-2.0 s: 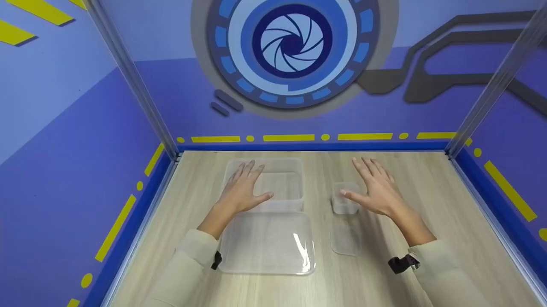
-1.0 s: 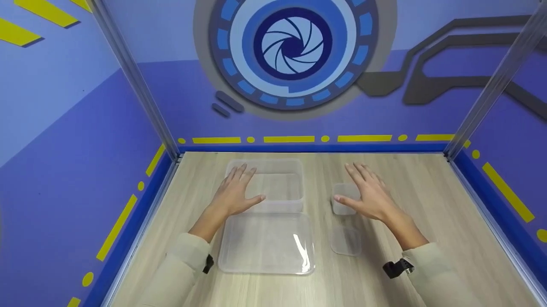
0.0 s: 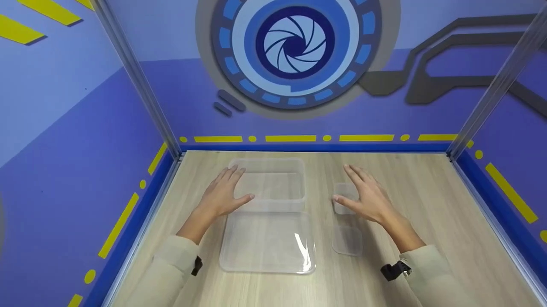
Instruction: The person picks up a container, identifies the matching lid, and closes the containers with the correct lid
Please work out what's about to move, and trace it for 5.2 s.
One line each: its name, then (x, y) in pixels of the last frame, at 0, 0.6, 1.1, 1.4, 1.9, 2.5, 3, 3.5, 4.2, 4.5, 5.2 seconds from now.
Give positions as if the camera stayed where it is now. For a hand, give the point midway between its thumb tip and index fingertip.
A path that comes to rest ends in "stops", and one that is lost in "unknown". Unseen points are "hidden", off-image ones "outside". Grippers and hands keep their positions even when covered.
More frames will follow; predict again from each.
left hand: (251, 185) (243, 183) (232, 186) (226, 188) (225, 194) (223, 202) (223, 206) (225, 211) (230, 217) (230, 221) (232, 229)
right hand: (342, 184) (339, 187) (335, 190) (333, 192) (331, 196) (326, 202) (324, 206) (322, 210) (320, 217) (319, 221) (315, 228)

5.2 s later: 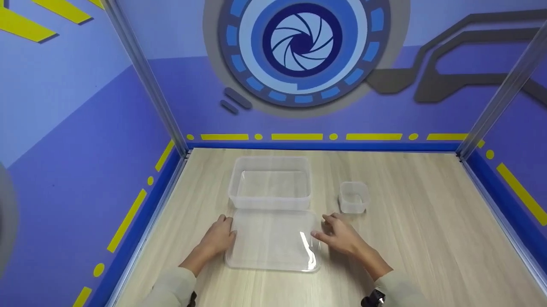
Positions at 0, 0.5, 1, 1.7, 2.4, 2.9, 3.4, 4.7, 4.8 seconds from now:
right hand: (320, 227) (322, 238) (323, 238) (323, 236) (323, 238) (318, 233) (320, 230) stops

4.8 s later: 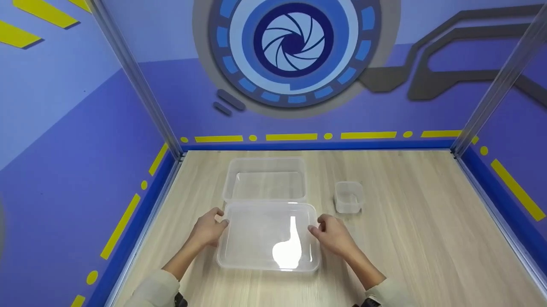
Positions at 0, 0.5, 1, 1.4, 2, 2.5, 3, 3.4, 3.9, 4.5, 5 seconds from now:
large clear rectangular plastic lid: (268, 236) (269, 233) (270, 227) (272, 220) (276, 214) (275, 211) (276, 205) (276, 199) (277, 193) (276, 190) (276, 188)
left hand: (230, 220) (231, 218) (232, 212) (234, 204) (237, 199) (235, 196) (234, 193) (233, 188) (232, 186) (230, 185) (229, 183)
right hand: (316, 229) (317, 227) (319, 222) (320, 218) (324, 210) (323, 205) (323, 197) (324, 193) (325, 187) stops

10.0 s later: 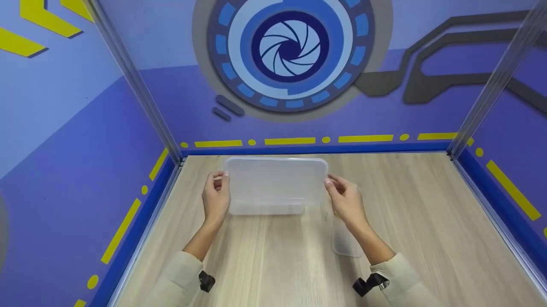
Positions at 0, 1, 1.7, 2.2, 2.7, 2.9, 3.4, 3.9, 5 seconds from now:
left hand: (230, 177) (228, 178) (226, 180) (227, 181) (227, 182) (227, 183) (229, 184) (230, 187) (235, 190)

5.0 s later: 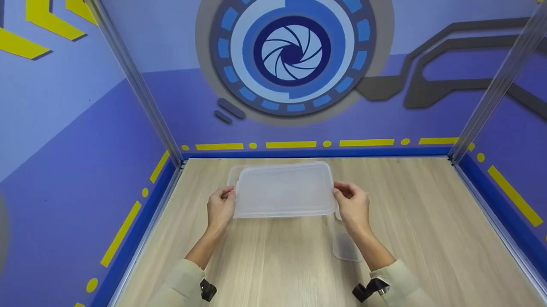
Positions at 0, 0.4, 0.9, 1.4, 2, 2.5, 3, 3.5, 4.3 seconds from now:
right hand: (337, 190) (338, 192) (338, 192) (337, 190) (339, 189) (338, 187) (334, 186) (332, 187) (324, 188)

